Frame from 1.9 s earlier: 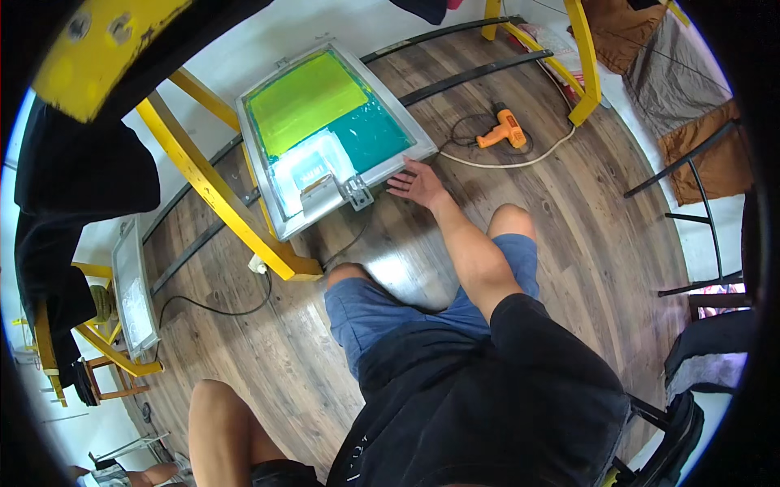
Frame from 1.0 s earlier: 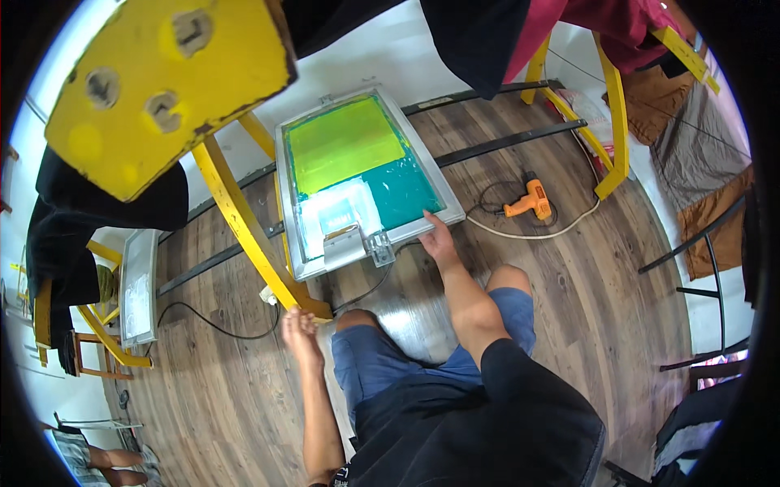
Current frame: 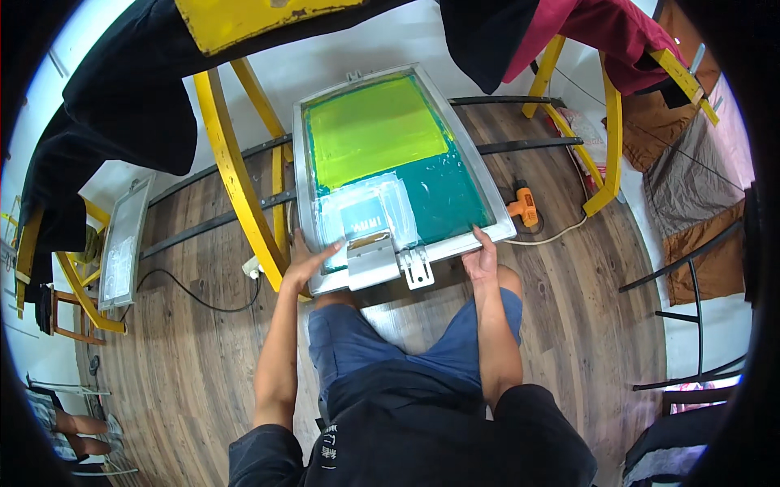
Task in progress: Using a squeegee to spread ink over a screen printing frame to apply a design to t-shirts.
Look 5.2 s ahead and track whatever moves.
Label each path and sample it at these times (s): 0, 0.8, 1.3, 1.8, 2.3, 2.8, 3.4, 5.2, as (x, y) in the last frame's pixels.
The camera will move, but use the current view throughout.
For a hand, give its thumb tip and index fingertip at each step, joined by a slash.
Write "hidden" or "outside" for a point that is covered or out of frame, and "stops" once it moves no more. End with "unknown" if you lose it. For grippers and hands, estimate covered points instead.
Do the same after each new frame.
aluminium screen printing frame with green and yellow mesh: (390, 170) (429, 227) (450, 250) (453, 254) (462, 259) (489, 269) hidden hidden
metal-handled squeegee: (372, 261) (375, 328) (394, 332) (401, 332) (403, 326) (417, 331) (693, 396) hidden
left hand: (335, 247)/(296, 232) (311, 273)/(315, 287) (355, 313)/(326, 281) (395, 357)/(416, 338) (392, 349)/(416, 334) (408, 356)/(426, 338) unknown
right hand: (475, 230)/(474, 218) (543, 250)/(526, 269) (537, 275)/(526, 286) (536, 273)/(528, 281) (536, 274)/(527, 284) (561, 289)/(557, 298) unknown

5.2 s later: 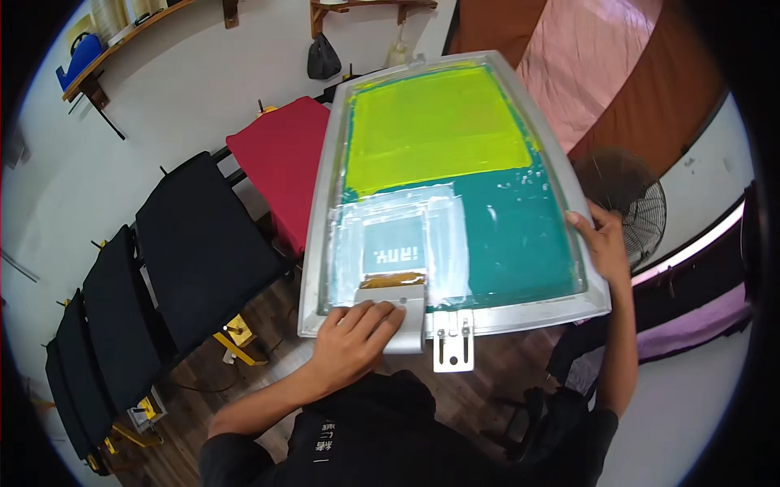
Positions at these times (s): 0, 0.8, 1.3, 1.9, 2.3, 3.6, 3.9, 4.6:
aluminium screen printing frame with green and yellow mesh: (446, 183) (274, 132) (350, 79) (395, 83) (398, 100) (399, 116) stops
metal-handled squeegee: (392, 309) (211, 209) (327, 119) (405, 113) (411, 134) (410, 149) stops
left hand: (374, 344)/(398, 308) (136, 197)/(141, 173) (276, 70)/(286, 54) (402, 61)/(405, 50) (405, 86)/(409, 74) outside unknown
right hand: (572, 213)/(566, 200) (271, 87)/(289, 86) (411, 16)/(411, 21) (472, 36)/(470, 39) (470, 55)/(468, 56) (460, 65)/(461, 66) stops

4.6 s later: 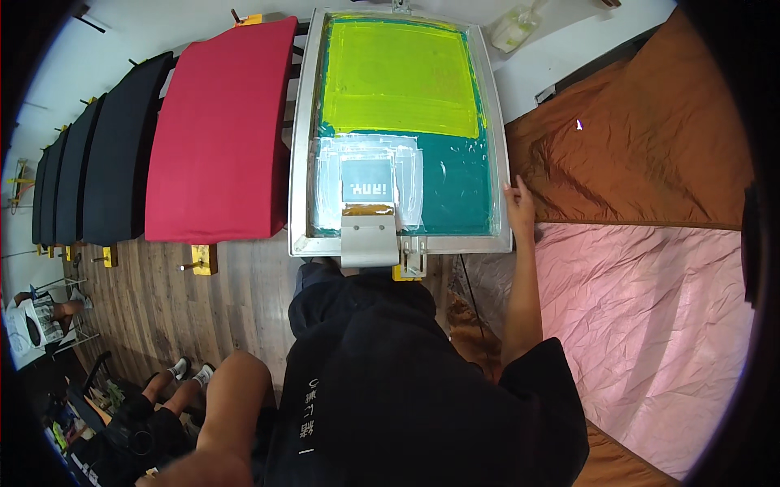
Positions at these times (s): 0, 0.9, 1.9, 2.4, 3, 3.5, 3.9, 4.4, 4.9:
metal-handled squeegee: (369, 237) (364, 223) (338, 149) (338, 203) (384, 148) (386, 219) (369, 176) (378, 209) (373, 227)
right hand: (504, 184)/(513, 177) (350, 229)/(345, 204) (355, 154)/(349, 147) (348, 194)/(345, 185) (395, 153)/(391, 145) (393, 206)/(385, 198) (380, 167)/(377, 159) (384, 201)/(370, 184) (378, 224)/(367, 204)

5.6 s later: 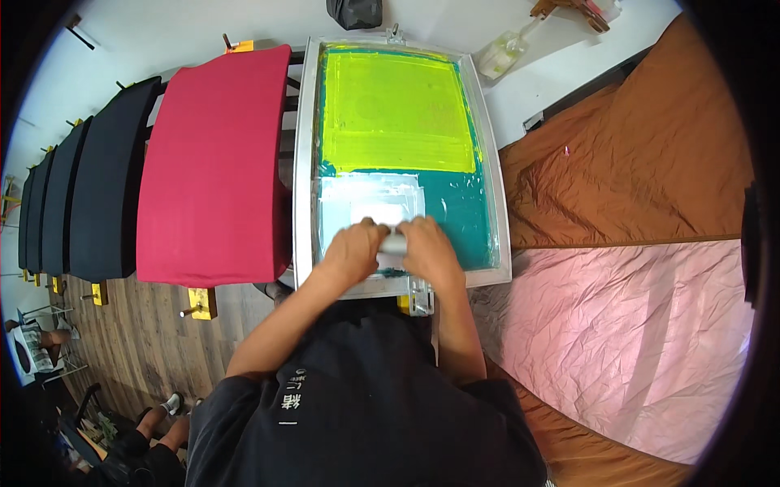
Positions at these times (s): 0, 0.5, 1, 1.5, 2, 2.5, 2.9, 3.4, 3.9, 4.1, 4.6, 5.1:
metal-handled squeegee: (391, 243) (374, 207) (374, 278) (383, 208) (386, 270) (363, 214) (374, 278) (389, 213) (389, 269) (379, 217) (381, 265) (381, 208)
left hand: (369, 251)/(381, 237) (352, 222)/(363, 211) (352, 286)/(363, 270) (357, 213)/(372, 202) (365, 279)/(375, 264) (340, 223)/(349, 215) (349, 287)/(361, 270) (364, 219)/(375, 209) (362, 279)/(371, 266) (354, 232)/(363, 222) (356, 276)/(364, 263) (355, 221)/(367, 210)
right hand: (413, 249)/(402, 234) (398, 220)/(390, 212) (399, 284)/(386, 265) (406, 213)/(395, 203) (409, 280)/(397, 259) (387, 228)/(379, 217) (396, 287)/(385, 268) (411, 223)/(402, 212) (410, 277)/(399, 263) (402, 232)/(392, 221) (401, 274)/(389, 254) (403, 223)/(395, 212)

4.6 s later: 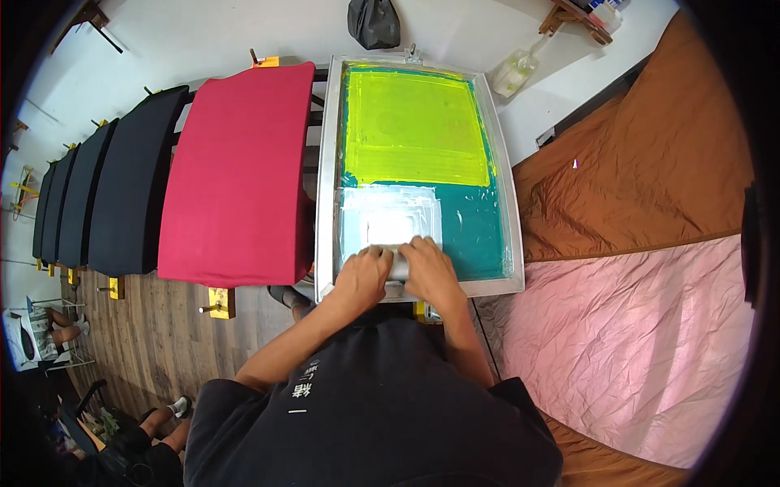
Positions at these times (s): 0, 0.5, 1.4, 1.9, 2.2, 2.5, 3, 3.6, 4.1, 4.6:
metal-handled squeegee: (397, 264) (398, 212) (399, 224) (417, 225) (420, 238) (430, 273) (446, 249) (421, 224) (427, 271) (433, 257)
left hand: (373, 274)/(382, 262) (375, 222)/(385, 214) (376, 232)/(391, 215) (411, 238)/(419, 220) (402, 243)/(422, 225) (424, 280)/(431, 260) (434, 253)/(455, 238) (408, 232)/(425, 217) (419, 282)/(427, 260) (417, 264)/(440, 246)
right hand: (415, 273)/(405, 254) (418, 226)/(411, 217) (419, 233)/(409, 217) (438, 234)/(433, 225) (432, 237)/(429, 229) (445, 268)/(441, 265) (460, 251)/(458, 243) (440, 235)/(438, 228) (449, 276)/(446, 268) (448, 258)/(445, 250)

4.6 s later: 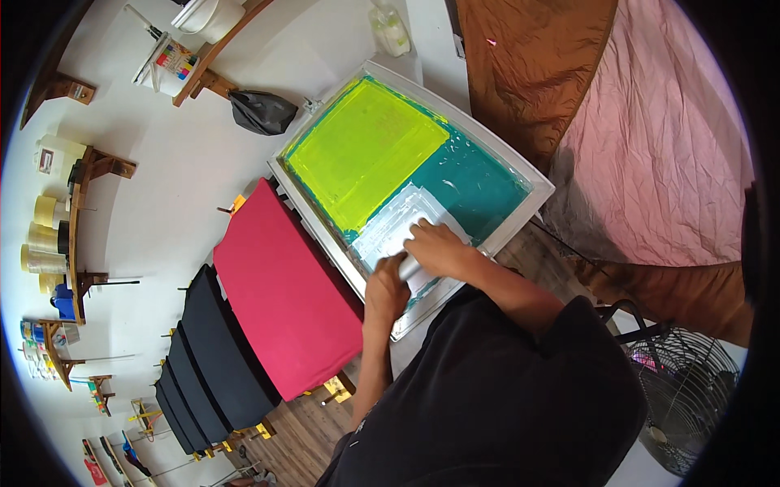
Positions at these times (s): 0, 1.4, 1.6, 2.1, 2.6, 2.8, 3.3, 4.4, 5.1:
metal-handled squeegee: (407, 264) (377, 230) (387, 241) (404, 268) (391, 274) (404, 291) (383, 249) (399, 258) (366, 256)
left hand: (398, 281)/(404, 253) (381, 249)/(374, 232) (380, 254)/(384, 234) (405, 283)/(397, 263) (381, 291)/(384, 266) (402, 307)/(397, 283) (377, 265)/(376, 246) (388, 277)/(392, 253) (366, 271)/(364, 251)
right hand: (423, 253)/(416, 248) (403, 232)/(398, 225) (408, 234)/(402, 227) (427, 262)/(422, 254) (408, 263)/(399, 256) (419, 277)/(413, 273) (396, 243)/(390, 238) (417, 250)/(410, 247) (389, 247)/(383, 244)

